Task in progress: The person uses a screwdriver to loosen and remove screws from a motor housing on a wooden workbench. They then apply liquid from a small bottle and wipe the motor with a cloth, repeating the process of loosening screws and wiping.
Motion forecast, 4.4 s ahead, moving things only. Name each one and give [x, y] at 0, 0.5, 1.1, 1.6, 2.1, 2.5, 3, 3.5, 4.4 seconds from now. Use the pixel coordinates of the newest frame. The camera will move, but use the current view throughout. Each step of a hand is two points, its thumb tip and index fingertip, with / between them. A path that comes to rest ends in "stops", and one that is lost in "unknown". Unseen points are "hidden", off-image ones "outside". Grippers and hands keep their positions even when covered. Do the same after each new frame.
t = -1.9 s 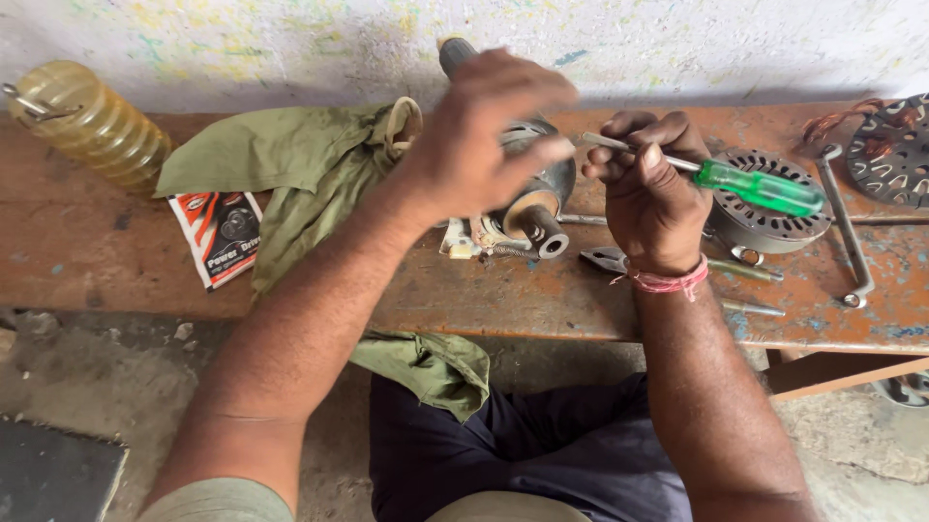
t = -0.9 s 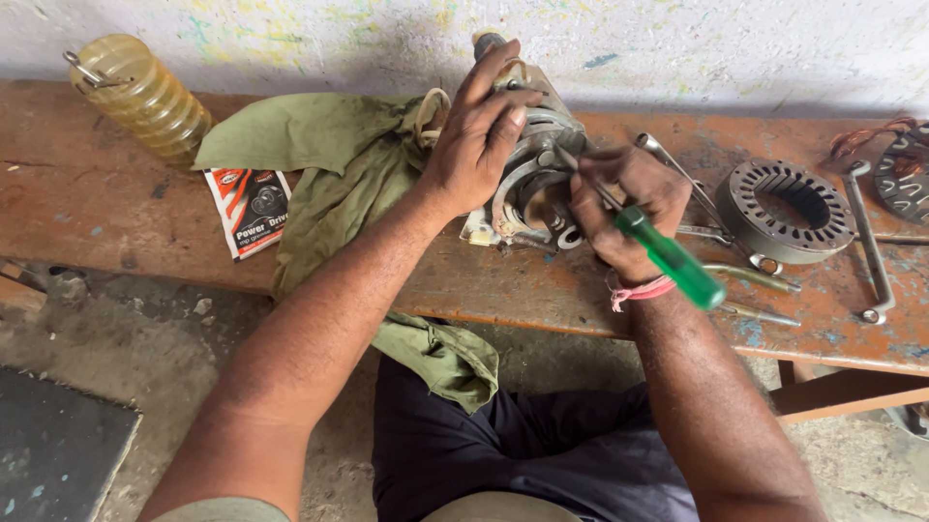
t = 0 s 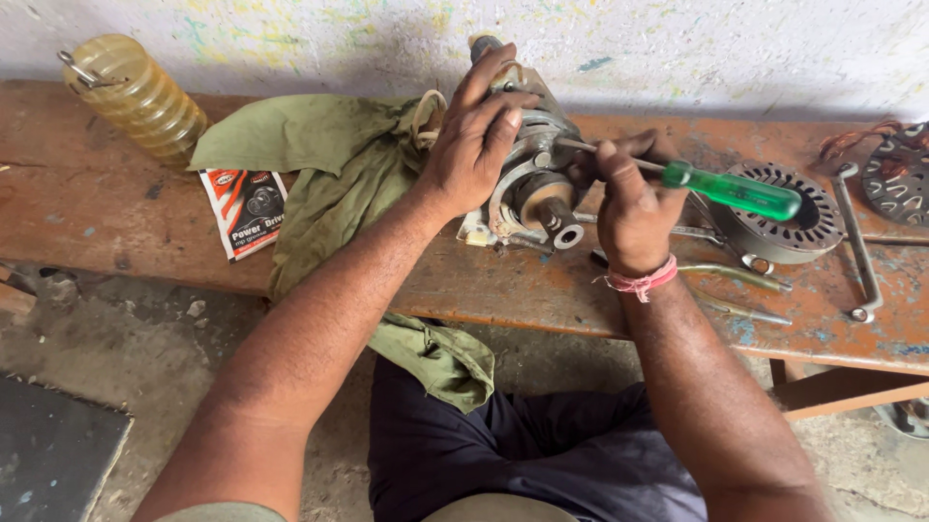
green-handled screwdriver: [682, 175] [671, 172] [668, 188] [767, 141] [657, 136] [654, 140] stops
olive green cloth: [341, 188] [341, 188] [341, 188] [356, 232] [357, 239] [337, 198] [466, 243] [484, 237] [477, 234]
left hand: [515, 114]/[532, 105] [514, 112]/[532, 104] [511, 111]/[529, 103] [408, 147]/[398, 118] [375, 158]/[374, 156] [247, 53]/[258, 43] [551, 178]/[570, 125] [498, 191]/[504, 158] [529, 174]/[561, 151]
right hand: [614, 155]/[620, 161] [591, 156]/[597, 163] [590, 161]/[594, 171] [684, 125]/[684, 137] [647, 161]/[664, 146] [645, 174]/[663, 154] [568, 165]/[572, 128] [563, 171]/[566, 134] [573, 167]/[568, 140]

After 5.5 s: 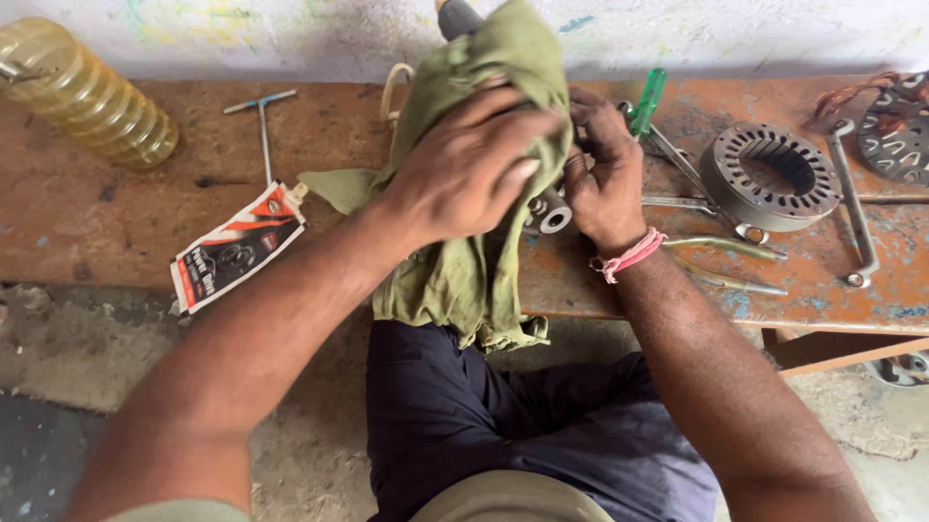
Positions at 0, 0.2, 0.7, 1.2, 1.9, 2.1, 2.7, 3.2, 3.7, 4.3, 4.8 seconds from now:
green-handled screwdriver: [643, 113] [643, 113] [643, 113] [643, 113] [644, 63] [696, 79] [635, 191] [654, 140] [658, 127] [650, 148] [665, 137]
olive green cloth: [464, 218] [465, 215] [458, 212] [362, 253] [340, 215] stops
left hand: [535, 158]/[556, 120] [550, 159]/[558, 123] [475, 147]/[472, 138] [288, 75]/[291, 53] [478, 160]/[483, 129] [495, 155]/[495, 113] [514, 148]/[510, 90] [509, 148]/[507, 89] stops
right hand: [560, 139]/[558, 109] [565, 139]/[563, 108] [552, 133]/[555, 98] [613, 106]/[642, 108] [621, 116]/[629, 76] [647, 118]/[655, 104] [559, 145]/[568, 142] [566, 122]/[567, 129] [570, 112]/[574, 126] [555, 130]/[565, 138] [562, 131]/[569, 143]

